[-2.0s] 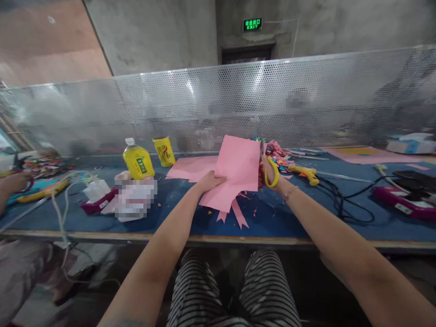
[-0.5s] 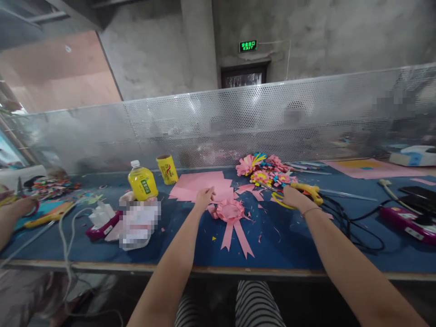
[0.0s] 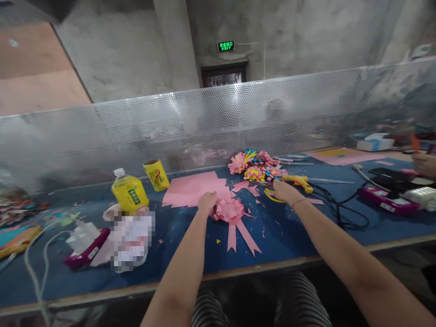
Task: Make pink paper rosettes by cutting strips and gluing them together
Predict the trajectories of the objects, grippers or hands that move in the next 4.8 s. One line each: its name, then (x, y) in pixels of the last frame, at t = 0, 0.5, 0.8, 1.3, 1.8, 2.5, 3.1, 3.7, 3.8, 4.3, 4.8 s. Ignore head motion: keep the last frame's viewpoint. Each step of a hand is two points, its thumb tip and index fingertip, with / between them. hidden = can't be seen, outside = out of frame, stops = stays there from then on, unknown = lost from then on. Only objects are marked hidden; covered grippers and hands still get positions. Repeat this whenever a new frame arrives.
yellow-handled scissors: (272, 193) (274, 196) (266, 184) (271, 178) (265, 186) (255, 195) stops
pink paper strip: hidden hidden hidden (253, 187) (223, 181) (226, 175) (230, 172) (235, 177) stops
left hand: (216, 191)/(215, 201) (211, 186)/(213, 197) (220, 185)/(220, 190) (247, 204)/(245, 206) (220, 182)/(222, 184) (226, 183)/(223, 186) (226, 186)/(225, 185) (228, 189)/(228, 189) stops
right hand: (270, 193)/(275, 187) (277, 195)/(275, 192) (259, 188)/(262, 185) (256, 182)/(265, 182) (255, 184)/(261, 184) (249, 195)/(254, 191) (249, 196)/(253, 191) (248, 197)/(253, 191) (248, 197)/(252, 192) (247, 196)/(251, 191) (248, 194)/(250, 188)

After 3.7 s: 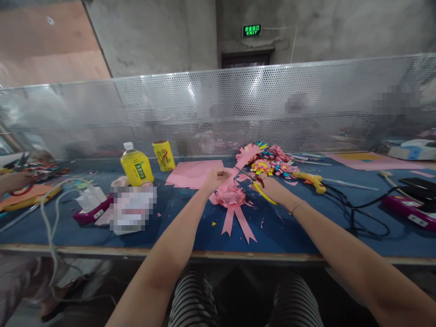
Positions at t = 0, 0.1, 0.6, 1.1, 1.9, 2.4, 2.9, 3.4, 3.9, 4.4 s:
pink paper strip: (240, 163) (240, 165) (240, 162) (240, 165) (241, 166) (241, 166) (240, 167) (240, 167) (238, 175) (238, 175)

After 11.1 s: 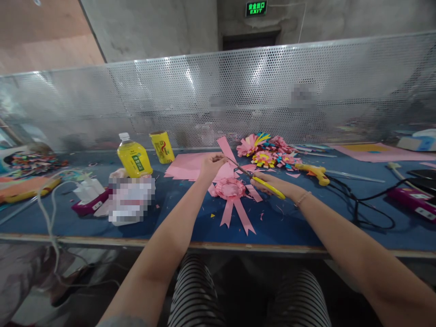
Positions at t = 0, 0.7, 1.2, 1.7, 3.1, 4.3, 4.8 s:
yellow-handled scissors: (257, 180) (256, 180) (256, 182) (256, 183) (262, 184) (267, 184) (267, 184)
pink paper strip: (227, 152) (225, 152) (224, 155) (224, 156) (239, 165) (220, 156) (222, 157)
left hand: (228, 159)/(226, 158) (223, 152)/(224, 159) (223, 155)/(221, 160) (224, 155)/(221, 162) (241, 165)/(239, 165) (224, 159)/(222, 161) (226, 159)/(225, 162)
right hand: (251, 181)/(260, 184) (250, 184)/(256, 186) (249, 187)/(256, 187) (249, 187)/(259, 186) (251, 172)/(251, 173) (318, 159)/(315, 163) (305, 173)/(312, 174)

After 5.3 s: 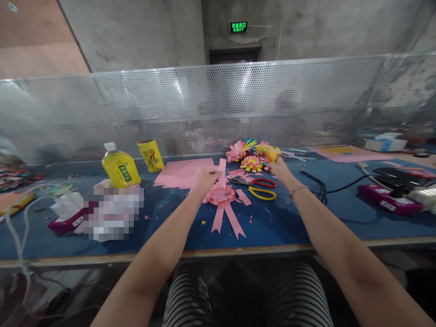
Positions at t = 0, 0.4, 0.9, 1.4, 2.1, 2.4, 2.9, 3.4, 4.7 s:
pink paper strip: (222, 171) (225, 174) (227, 173) (225, 173) (224, 172) (224, 173) (221, 169) (224, 170) (254, 172)
yellow hot glue gun: (270, 153) (249, 158) (248, 158) (248, 158) (248, 157) (247, 158) (258, 159) hidden (281, 176)
left hand: (222, 172)/(220, 178) (225, 175)/(223, 181) (227, 175)/(224, 181) (225, 174)/(222, 180) (224, 173)/(221, 178) (225, 173)/(222, 179) (222, 170)/(220, 175) (226, 172)/(222, 172) (216, 187)/(214, 183)
right hand: (266, 161)/(265, 157) (249, 167)/(254, 160) (250, 167)/(253, 161) (251, 168)/(253, 163) (252, 168)/(253, 162) (251, 167)/(252, 162) (258, 166)/(264, 161) unknown

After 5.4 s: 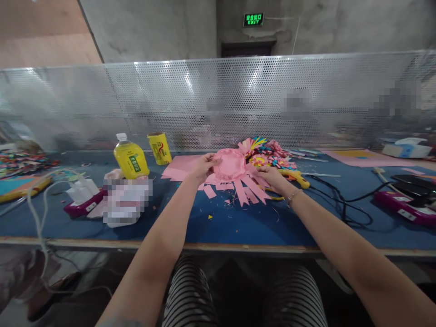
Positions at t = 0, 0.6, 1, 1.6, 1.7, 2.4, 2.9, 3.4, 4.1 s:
pink paper strip: (256, 175) (254, 186) hidden hidden hidden (254, 188) (254, 189) hidden hidden
left hand: (224, 161)/(219, 158) (228, 159)/(226, 155) (231, 161)/(230, 158) (230, 159)/(228, 156) (229, 159)/(227, 156) (226, 158)/(225, 155) (227, 159)/(225, 153) (224, 162)/(226, 160) (224, 162)/(222, 160)
right hand: (252, 174)/(253, 174) (244, 182)/(245, 184) (247, 180)/(247, 180) (245, 182)/(246, 182) (246, 181)/(245, 178) (246, 182)/(241, 173) (248, 185)/(238, 174) (243, 186)/(233, 174) (243, 185)/(232, 176)

